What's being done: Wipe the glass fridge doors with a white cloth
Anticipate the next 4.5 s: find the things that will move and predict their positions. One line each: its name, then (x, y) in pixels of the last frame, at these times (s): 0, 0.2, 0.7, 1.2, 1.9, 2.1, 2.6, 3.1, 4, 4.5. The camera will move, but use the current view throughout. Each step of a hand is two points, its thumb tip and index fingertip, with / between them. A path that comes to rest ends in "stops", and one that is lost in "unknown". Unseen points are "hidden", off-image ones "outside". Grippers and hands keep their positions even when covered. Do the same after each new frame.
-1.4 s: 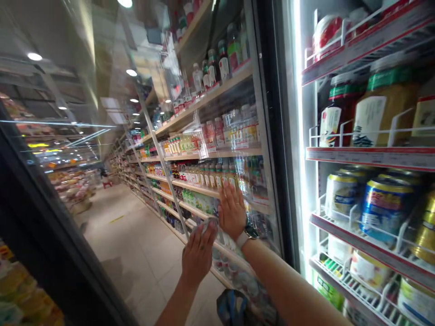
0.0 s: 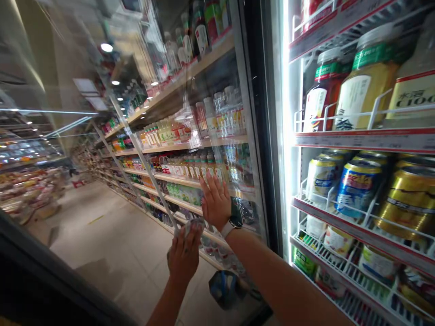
white cloth: (192, 229) (185, 219) (184, 214) (170, 170) (173, 178) (182, 181) (182, 207) (195, 235) (198, 245) (163, 174)
left hand: (193, 241)/(200, 228) (185, 230)/(192, 216) (191, 228)/(193, 215) (182, 190)/(177, 169) (185, 204)/(182, 186) (192, 198)/(188, 180) (189, 226)/(190, 211) (200, 246)/(204, 233) (201, 254)/(207, 242) (180, 194)/(172, 173)

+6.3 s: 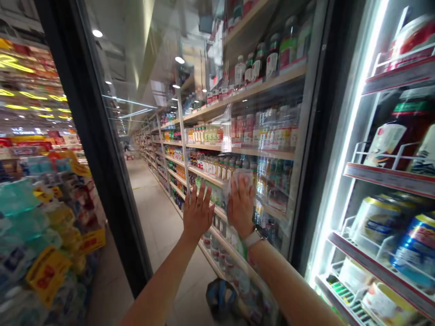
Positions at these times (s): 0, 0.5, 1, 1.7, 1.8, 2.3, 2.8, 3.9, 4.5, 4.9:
white cloth: (239, 183) (227, 234) (225, 194) (224, 190) (225, 207) (230, 175) (226, 235) (233, 176) (236, 187) (242, 233)
right hand: (231, 197)/(232, 179) (230, 242)/(218, 235) (228, 208)/(216, 198) (225, 204)/(214, 193) (228, 219)/(216, 210) (232, 194)/(220, 182) (239, 240)/(221, 239) (234, 193)/(222, 180) (240, 202)/(226, 195) (246, 241)/(231, 236)

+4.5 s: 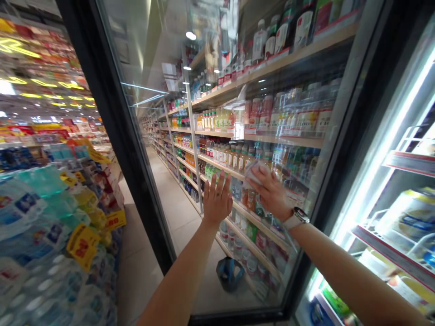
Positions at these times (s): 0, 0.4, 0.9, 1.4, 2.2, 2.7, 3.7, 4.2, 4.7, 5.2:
white cloth: (256, 175) (258, 220) (269, 168) (262, 208) (242, 197) (241, 221) (272, 210) (278, 210) (294, 185) (296, 191)
left hand: (229, 194)/(229, 177) (230, 195)/(230, 178) (230, 194)/(230, 178) (230, 194)/(230, 178) (231, 196)/(229, 179) (232, 198)/(230, 180) (229, 192)/(229, 177) (231, 198)/(240, 186) (265, 198)/(268, 183) (266, 201)/(270, 186)
right hand: (259, 191)/(245, 183) (263, 228)/(248, 223) (269, 186)/(257, 174) (267, 221)/(251, 212) (245, 211)/(232, 201) (247, 232)/(232, 220) (273, 222)/(265, 208) (277, 218)/(273, 204) (282, 197)/(284, 181) (292, 201)/(294, 186)

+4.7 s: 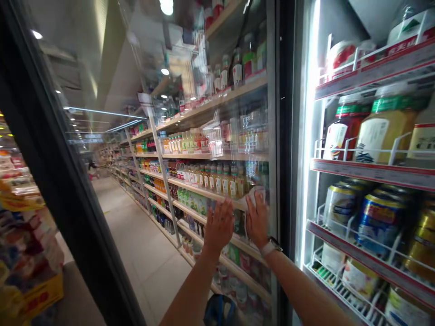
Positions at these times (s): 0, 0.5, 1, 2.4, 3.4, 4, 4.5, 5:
white cloth: (256, 198) (259, 204) (256, 230) (256, 198) (210, 264) (182, 207) (163, 235) (165, 267)
left hand: (233, 217)/(232, 202) (234, 221)/(234, 204) (234, 219)/(234, 204) (232, 216)/(232, 202) (179, 230)/(170, 215) (157, 238)/(150, 220) (145, 239)/(130, 223) (148, 246)/(130, 225)
right hand: (249, 212)/(247, 197) (258, 214)/(255, 200) (252, 240)/(250, 226) (254, 208)/(251, 193) (219, 267)/(203, 270) (192, 217)/(172, 210) (174, 244)/(155, 246) (173, 278)/(157, 279)

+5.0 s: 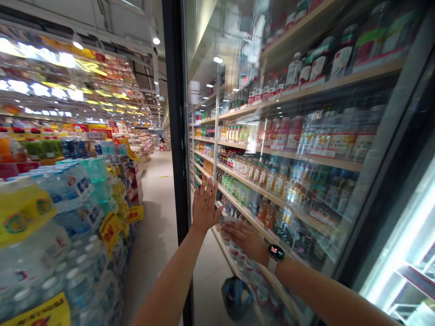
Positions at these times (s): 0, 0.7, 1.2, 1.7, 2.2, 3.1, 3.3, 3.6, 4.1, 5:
white cloth: (228, 227) (224, 191) (221, 193) (222, 243) (221, 194) (255, 203) (255, 237) (261, 212) (259, 214) (280, 243)
left hand: (223, 205)/(216, 185) (216, 207)/(210, 186) (217, 209)/(211, 186) (217, 210)/(211, 187) (219, 213)/(209, 188) (245, 208)/(241, 187) (259, 210)/(252, 189) (256, 208)/(251, 188) (255, 205)/(250, 186) (254, 204)/(250, 186)
right hand: (234, 237)/(222, 232) (230, 205)/(216, 194) (227, 207)/(215, 202) (226, 251)/(215, 249) (229, 205)/(215, 194) (264, 214)/(249, 204) (264, 243)/(247, 238) (271, 221)/(256, 216) (267, 226)/(252, 216) (287, 256)/(272, 241)

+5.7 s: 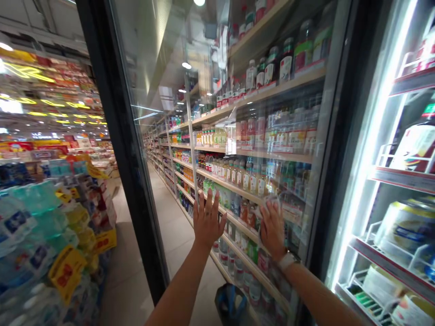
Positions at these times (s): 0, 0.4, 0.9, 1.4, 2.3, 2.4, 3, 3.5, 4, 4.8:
white cloth: (269, 208) (277, 197) (279, 227) (244, 181) (255, 190) (246, 200) (235, 216) (259, 169) (251, 209) (247, 217)
left hand: (224, 212)/(217, 195) (224, 212)/(217, 195) (223, 211)/(218, 195) (223, 210)/(217, 193) (225, 214)/(218, 195) (228, 221)/(224, 201) (239, 224)/(234, 201) (262, 183)/(260, 164) (256, 223)/(254, 206) (245, 225)/(256, 214)
right hand: (265, 222)/(261, 208) (280, 212)/(271, 196) (276, 236)/(274, 223) (251, 195)/(236, 183) (251, 207)/(250, 188) (239, 214)/(246, 193) (263, 200)/(264, 182) (260, 201)/(261, 184) (259, 208)/(263, 191) (261, 208)/(266, 191)

